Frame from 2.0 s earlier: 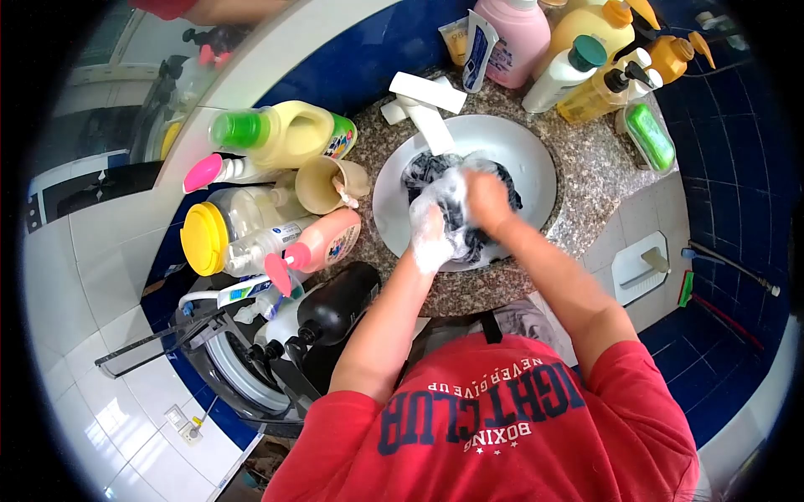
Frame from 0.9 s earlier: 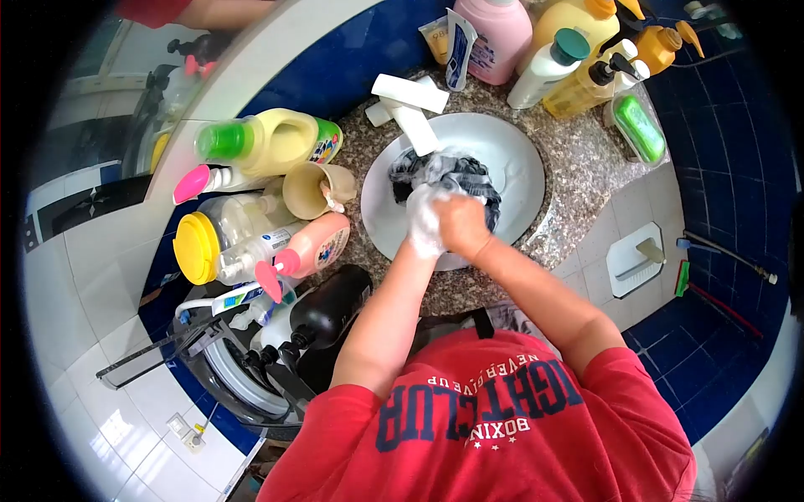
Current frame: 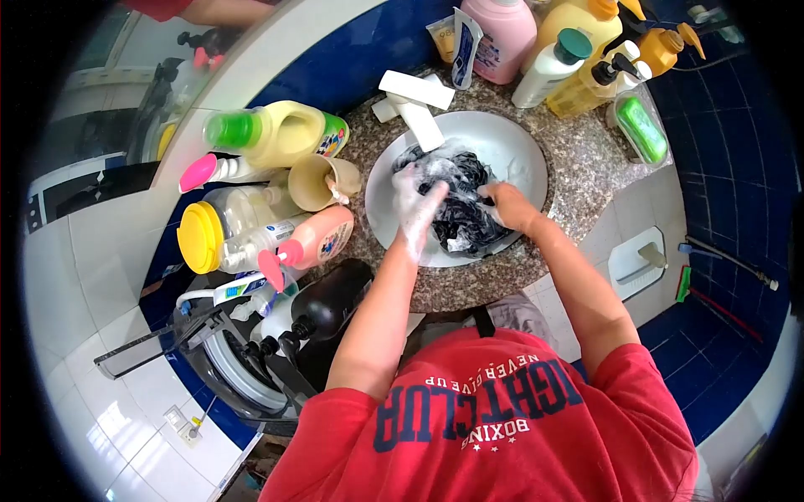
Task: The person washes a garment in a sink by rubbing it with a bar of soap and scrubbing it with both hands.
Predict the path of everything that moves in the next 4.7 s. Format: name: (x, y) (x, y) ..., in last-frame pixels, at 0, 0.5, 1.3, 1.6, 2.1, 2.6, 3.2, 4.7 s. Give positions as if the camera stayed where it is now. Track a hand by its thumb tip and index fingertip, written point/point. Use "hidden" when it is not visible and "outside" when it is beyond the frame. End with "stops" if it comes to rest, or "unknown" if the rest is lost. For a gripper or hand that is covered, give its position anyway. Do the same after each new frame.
left hand: (443, 184)/(427, 164) (458, 191)/(451, 172) (435, 173)/(466, 169) (462, 188)/(459, 181) (432, 198)/(437, 179) (440, 178)/(461, 172) (470, 203)/(458, 198) (455, 195)/(467, 196)
right hand: (477, 210)/(479, 199) (491, 175)/(481, 166) (436, 212)/(432, 206) (456, 157)/(467, 164) (487, 190)/(491, 172) (446, 193)/(446, 190) (453, 163)/(464, 168) (435, 218)/(437, 214)

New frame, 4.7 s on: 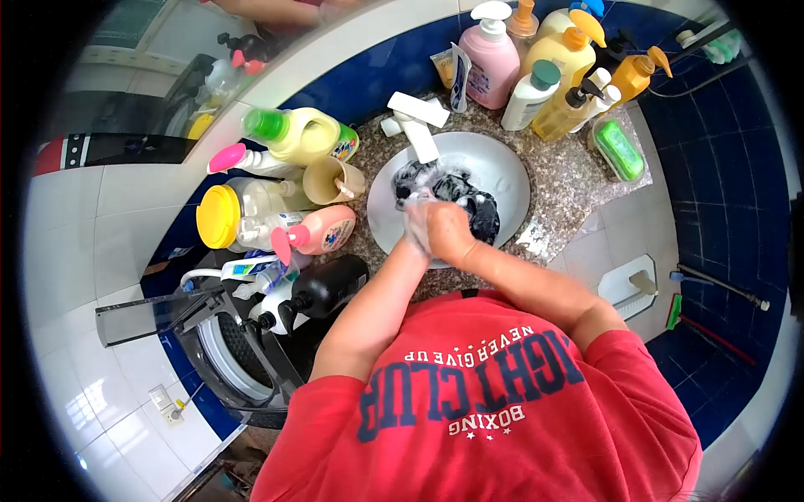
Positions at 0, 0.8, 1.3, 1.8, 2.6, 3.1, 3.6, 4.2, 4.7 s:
dark soapy garment: (452, 198) (452, 219) (454, 201) (447, 208) (451, 216) (460, 207) (450, 196) (452, 217) (443, 207)
left hand: (445, 203)/(456, 204) (451, 208)/(456, 210) (428, 195)/(447, 194) (440, 196)/(456, 195) (439, 221)/(448, 216) (451, 230)/(443, 219) (423, 183)/(441, 185) (448, 204)/(453, 189) (424, 208)/(423, 190)
right hand: (426, 220)/(429, 217) (445, 195)/(445, 198) (425, 230)/(421, 223) (432, 201)/(428, 195) (474, 213)/(472, 193) (483, 177)/(482, 171) (426, 208)/(425, 203) (448, 176)/(459, 167) (475, 191)/(476, 182)

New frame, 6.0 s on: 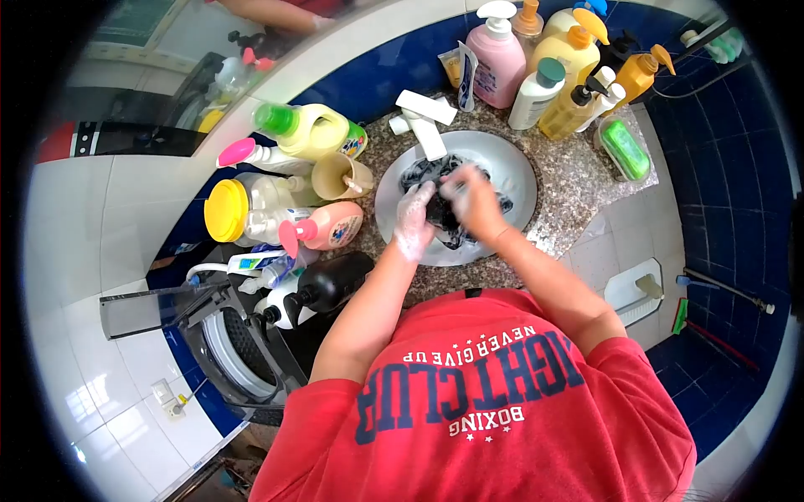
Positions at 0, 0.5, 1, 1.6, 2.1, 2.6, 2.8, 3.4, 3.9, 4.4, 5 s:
dark soapy garment: (445, 202) (458, 191) (451, 201) (461, 192) (449, 201) (426, 192) (434, 190) (446, 198) (437, 188) (450, 192) (446, 196)
left hand: (432, 184)/(439, 179) (443, 184)/(453, 191) (446, 181)/(457, 186) (483, 226)/(478, 220) (429, 205)/(433, 189) (431, 193)/(443, 186) (423, 189)/(437, 198) (448, 191)/(455, 200) (433, 190)/(440, 193) (426, 205)/(436, 206) (432, 194)/(441, 191)
right hand: (447, 187)/(451, 178) (423, 214)/(430, 208) (442, 192)/(445, 185) (497, 163)/(488, 166) (490, 198)/(491, 190) (450, 189)/(453, 190) (424, 236)/(429, 232) (463, 201)/(465, 199) (442, 209)/(447, 193) (421, 217)/(426, 211) (427, 216)/(436, 212)

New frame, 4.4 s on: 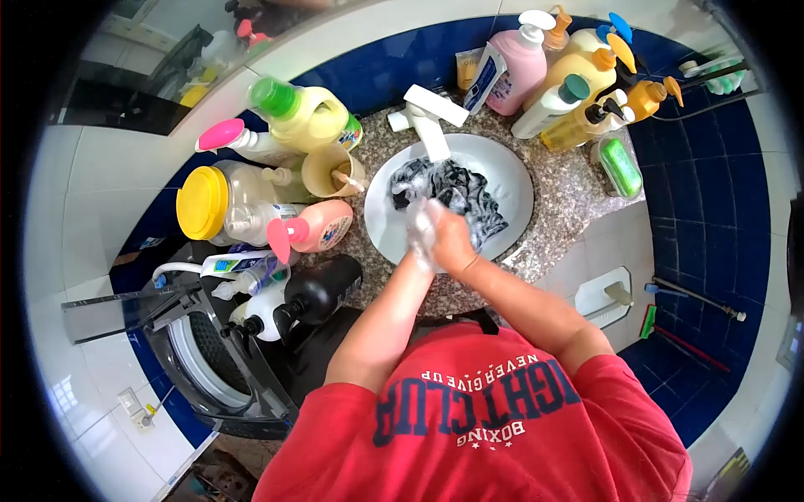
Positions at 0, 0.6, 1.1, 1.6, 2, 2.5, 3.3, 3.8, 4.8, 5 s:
dark soapy garment: (452, 197) (441, 200) (441, 199) (436, 203) (443, 201) (443, 200) (466, 201) (452, 209) stops
left hand: (424, 209)/(436, 210) (427, 197)/(433, 194) (441, 190)/(453, 184) (480, 254)/(478, 243) (427, 178)/(449, 180) (446, 200)/(448, 211) (454, 231)/(460, 208) (451, 183)/(465, 187) (449, 187)/(460, 191) (454, 208)/(459, 213)
right hand: (422, 222)/(428, 215) (423, 220)/(431, 216) (447, 220)/(448, 218) (450, 211)/(467, 201) (430, 233)/(436, 224) (432, 232)/(440, 234) (502, 171)/(503, 158) (458, 204)/(459, 201) (451, 201)/(455, 201) (442, 206)/(449, 203)

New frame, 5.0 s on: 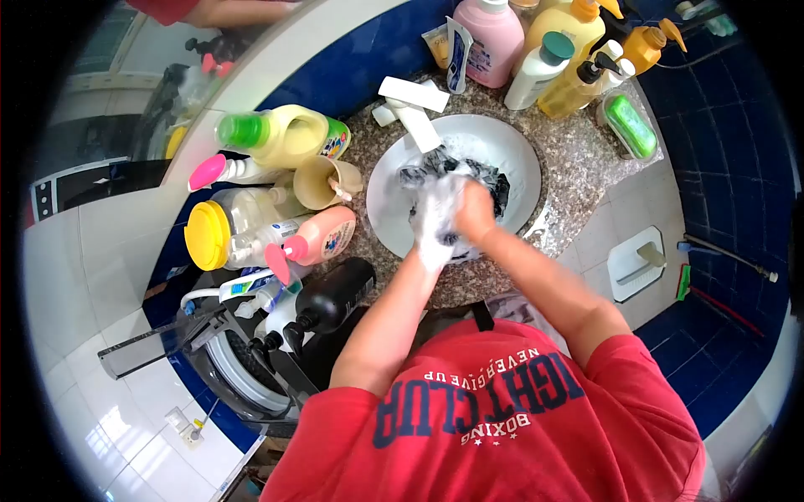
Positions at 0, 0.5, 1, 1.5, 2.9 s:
left hand: (456, 194)/(464, 198) (455, 194)/(452, 179) (427, 184)/(432, 174) (436, 179)/(454, 182) (431, 187)/(446, 179)
right hand: (442, 196)/(450, 191) (450, 160)/(444, 182) (443, 194)/(442, 171) (431, 212)/(432, 207) (426, 219)/(424, 203)

